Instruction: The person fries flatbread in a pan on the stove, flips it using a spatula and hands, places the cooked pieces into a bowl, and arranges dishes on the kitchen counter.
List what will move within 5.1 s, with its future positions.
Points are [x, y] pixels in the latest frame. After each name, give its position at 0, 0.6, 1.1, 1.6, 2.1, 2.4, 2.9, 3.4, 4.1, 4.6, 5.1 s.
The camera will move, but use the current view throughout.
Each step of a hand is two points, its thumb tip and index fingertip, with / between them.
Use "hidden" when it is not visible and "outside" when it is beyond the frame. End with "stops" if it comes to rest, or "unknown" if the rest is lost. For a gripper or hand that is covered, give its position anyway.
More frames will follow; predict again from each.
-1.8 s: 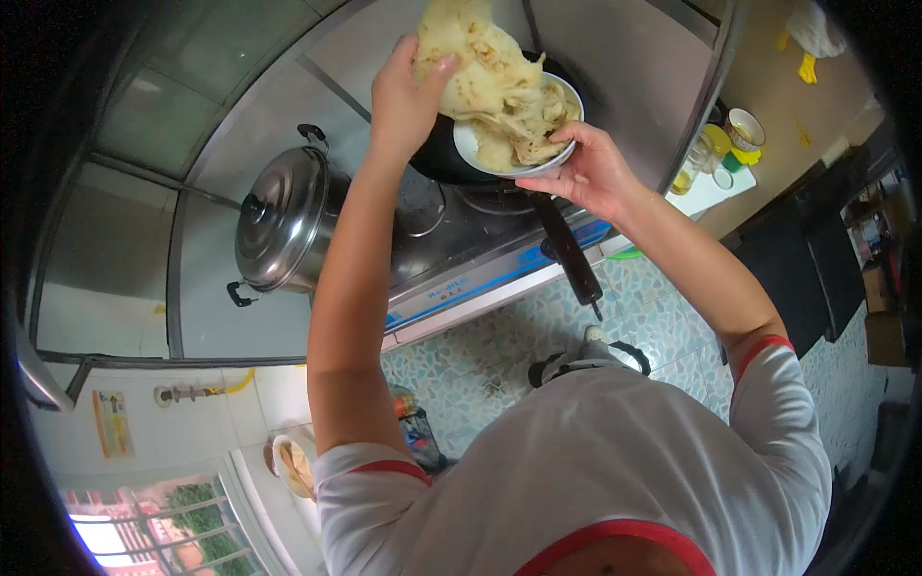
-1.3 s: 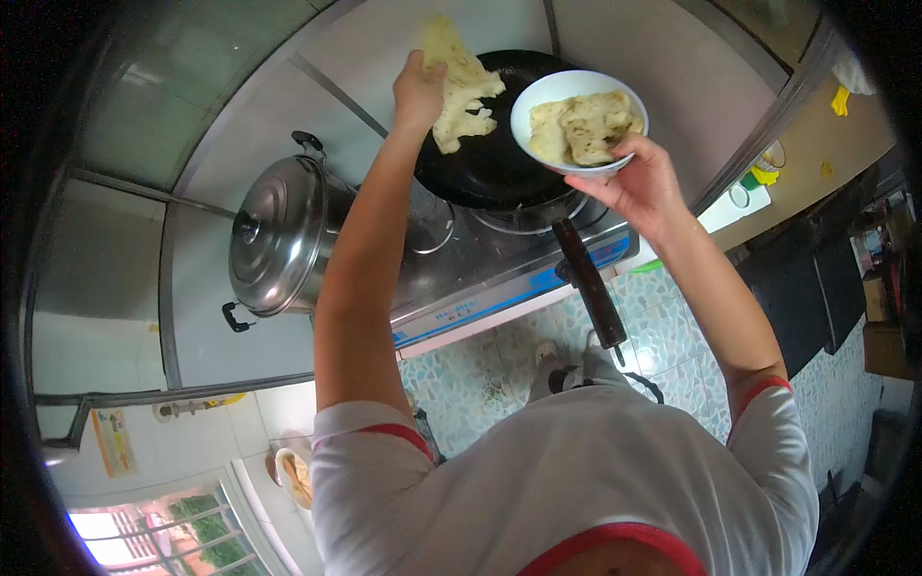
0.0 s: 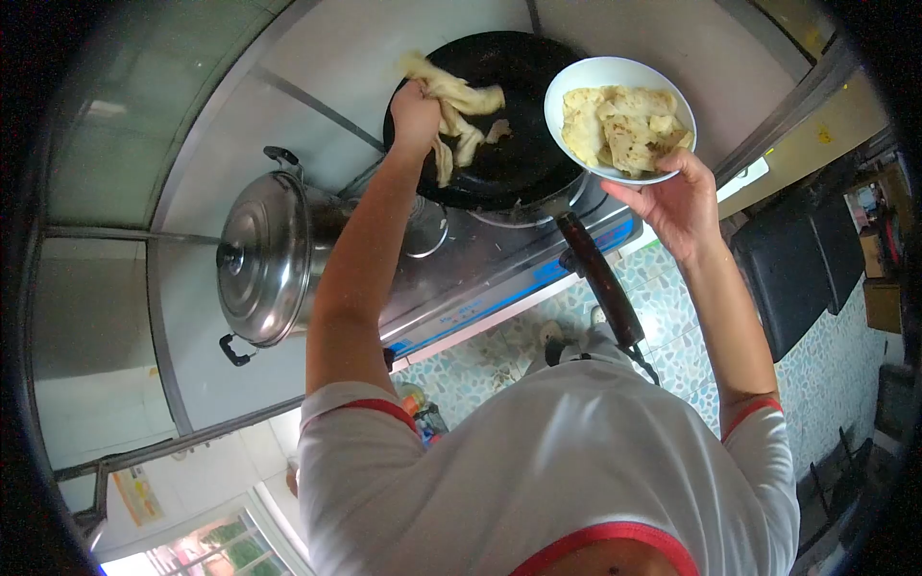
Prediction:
small white floral bowl: [619, 120] [620, 122] [628, 122] [611, 116] [576, 122] [590, 110] [579, 109] [578, 120] [619, 137] [636, 140] [553, 98]
large torn flatbread piece: [458, 108] [442, 106] [515, 133] [500, 135] stops
small browned flatbread piece: [634, 135] [634, 135] [634, 135] [634, 135] [551, 72] [464, 93] [501, 187] [501, 187] [501, 187] [501, 187] hidden
folded flatbread piece: [583, 124] [583, 124] [583, 124] [583, 124] [583, 124] [583, 124] [587, 125] [542, 100] [495, 115] [545, 116] [516, 173]
left hand: [438, 82]/[440, 80] [421, 59]/[415, 52] [508, 129]/[502, 117] [545, 83]/[563, 54] [538, 67]/[541, 62] [458, 81]/[456, 67] [567, 146]/[597, 98] [526, 86]/[540, 72] [475, 69]/[469, 70] [542, 161]/[537, 159] [547, 89]/[545, 61]
right hand: [662, 160]/[628, 131] [663, 163]/[636, 129] [668, 161]/[640, 130] [652, 153]/[620, 126] [612, 145]/[584, 127] [625, 143]/[602, 120] [611, 145]/[585, 124] [606, 142]/[579, 125] [656, 180]/[634, 145] [673, 185]/[648, 154] [574, 131]/[573, 69]

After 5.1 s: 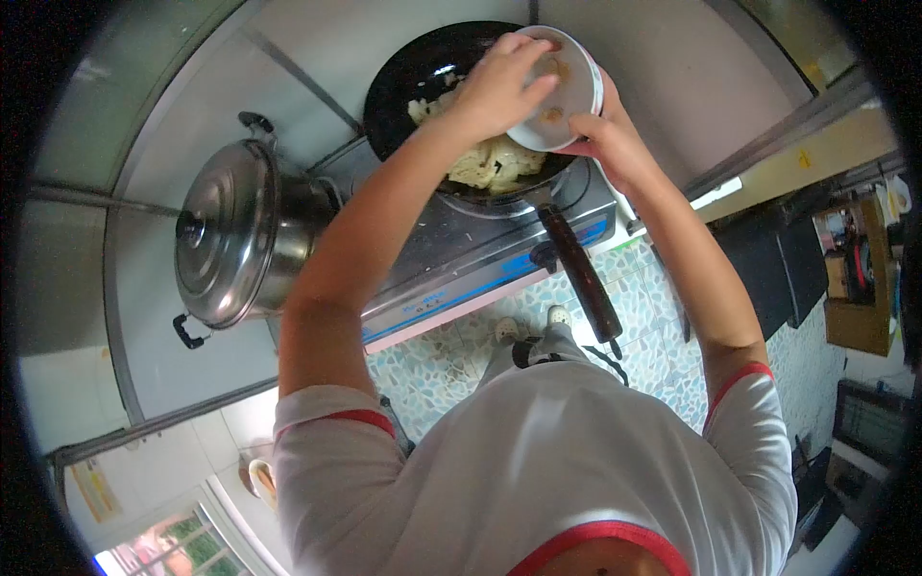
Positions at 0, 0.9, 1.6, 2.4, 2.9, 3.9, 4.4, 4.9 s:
small white floral bowl: [553, 89] [439, 73] [422, 99] [291, 465] [252, 418] stops
left hand: [549, 79]/[552, 52] [380, 93]/[398, 83] [387, 143]/[387, 123] [280, 501]/[280, 491] [240, 425]/[245, 426] [184, 423]/[192, 416] [171, 413]/[181, 411] [179, 410]/[188, 412]
right hand: [574, 123]/[579, 64] [504, 115]/[491, 41] [491, 99]/[485, 93] [510, 112]/[534, 115] [490, 204]/[476, 189] [406, 362]/[391, 334] [397, 388]/[386, 371] [443, 399]/[431, 379]

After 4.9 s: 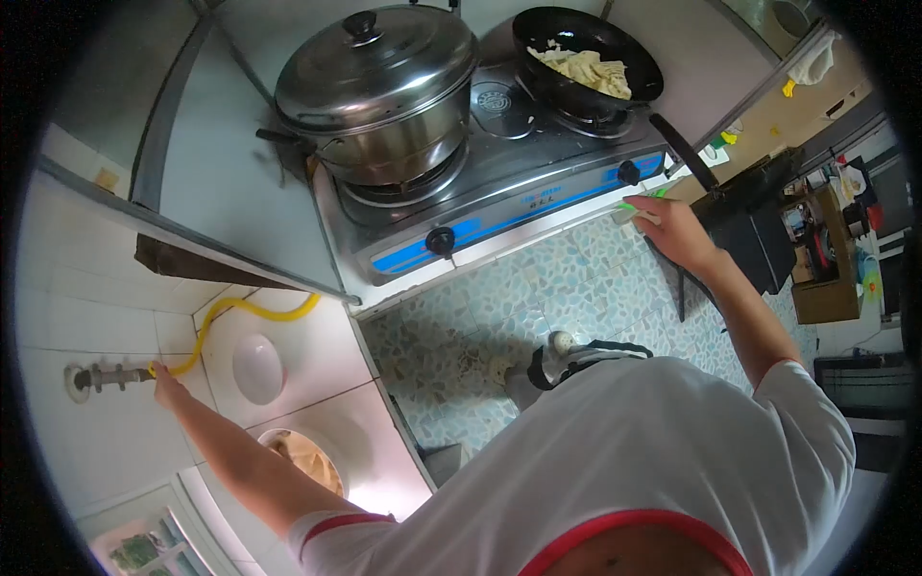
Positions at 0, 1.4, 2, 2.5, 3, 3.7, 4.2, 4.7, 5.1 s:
steel wok lid: outside outside outside hidden [671, 209] [604, 61] [587, 49] stops
left hand: [156, 359]/[166, 365] outside outside unknown
right hand: [641, 219]/[631, 200] [557, 457]/[528, 444] [595, 415]/[578, 397] [622, 370]/[609, 350] [708, 303]/[704, 285] [730, 329]/[726, 321] [692, 268]/[689, 277] [629, 342]/[616, 415] [443, 477]/[439, 490]

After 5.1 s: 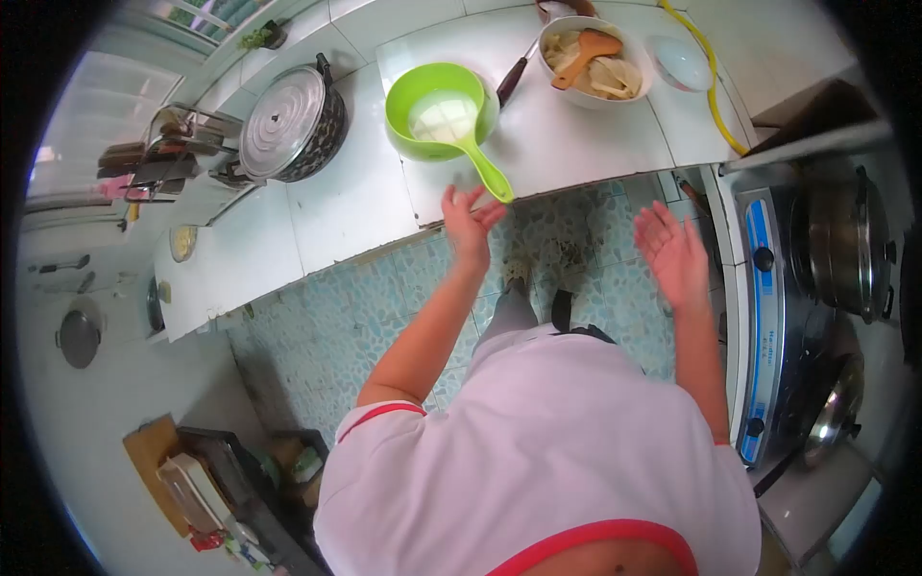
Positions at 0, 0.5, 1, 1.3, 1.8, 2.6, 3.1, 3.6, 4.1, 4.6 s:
small white floral bowl: [683, 63] [683, 63] [683, 63] [683, 63] [683, 63] [690, 61] [662, 56] [665, 41] stops
green plastic scoop: [435, 109] [428, 87] [425, 61] stops
wooden spatula: [586, 56] [586, 56] [586, 56] [586, 56] [589, 59] [601, 69] [418, 39] [466, 12] [294, 111] [330, 115]
left hand: [463, 192]/[463, 184] [432, 133]/[420, 123] [429, 119]/[435, 115] [544, 123]/[535, 114] [583, 90]/[575, 71] [591, 96]/[596, 80] [470, 96]/[456, 88] [455, 105]/[421, 86] [295, 166]/[291, 157] [329, 152]/[342, 152]
right hand: [689, 217]/[658, 207] [617, 98]/[601, 103] [614, 98]/[602, 96] [617, 102]/[606, 100] [693, 84]/[678, 90] [699, 81]/[683, 76] [671, 75]/[657, 76] [712, 68]/[702, 67] [601, 34]/[601, 28] [591, 88]/[628, 64]

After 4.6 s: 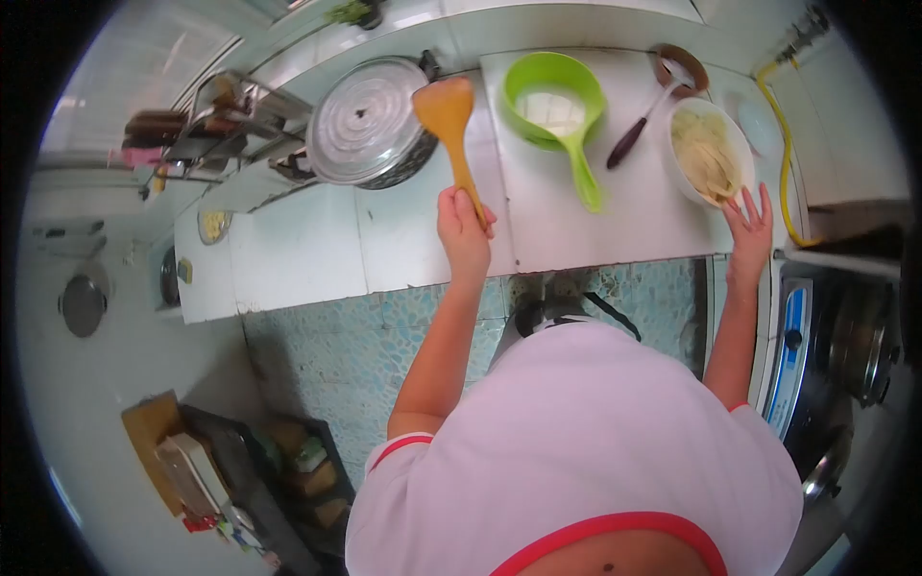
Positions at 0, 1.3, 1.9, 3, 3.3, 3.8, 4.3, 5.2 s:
wooden spatula: [452, 137] [262, 410] [206, 372] [172, 282] [181, 271] hidden hidden [168, 286]
left hand: [463, 192]/[475, 193] [290, 436]/[297, 430] [224, 395]/[230, 392] [225, 429]/[223, 441] [224, 427]/[221, 440] [223, 430]/[220, 442] [229, 440]/[226, 447] [199, 486]/[199, 483]
right hand: [730, 204]/[759, 185] [561, 225]/[570, 219] [221, 395]/[224, 399] [177, 283]/[175, 280] [185, 272]/[182, 269] [164, 292]/[169, 285] [173, 367]/[174, 364] [190, 430]/[177, 424]

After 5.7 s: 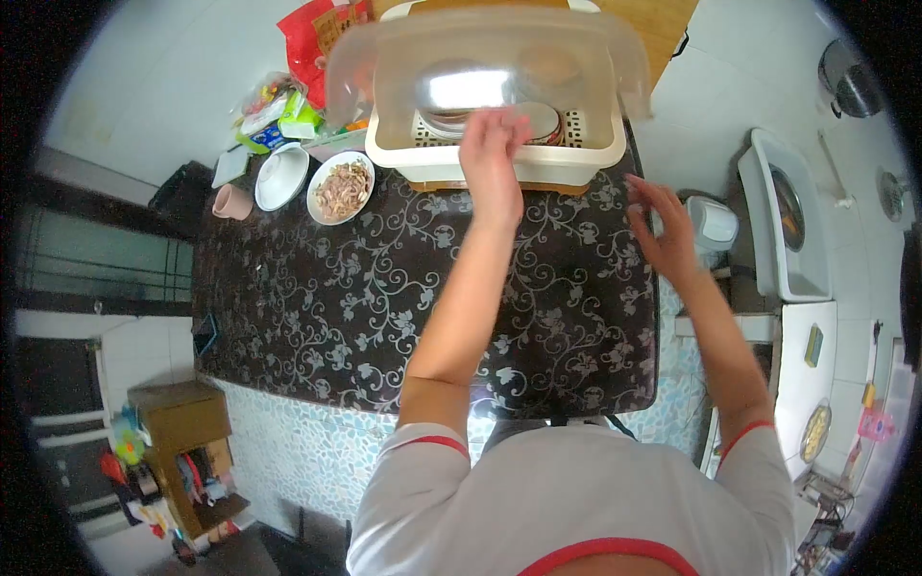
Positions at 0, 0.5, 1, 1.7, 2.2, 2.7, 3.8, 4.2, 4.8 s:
translucent dish box lid: [487, 69] outside [483, 1] [627, 146] hidden hidden hidden hidden hidden
brown ceramic bowl: [498, 93] [496, 84] [434, 95] [634, 341] [759, 445] outside outside outside outside
left hand: [504, 120]/[505, 107] [494, 119]/[491, 115] [426, 121]/[424, 111] [598, 379]/[604, 364] [756, 473]/[766, 445] outside outside outside outside
right hand: [636, 215]/[636, 177] [560, 61]/[553, 62] outside [695, 337]/[676, 335] outside outside outside outside outside

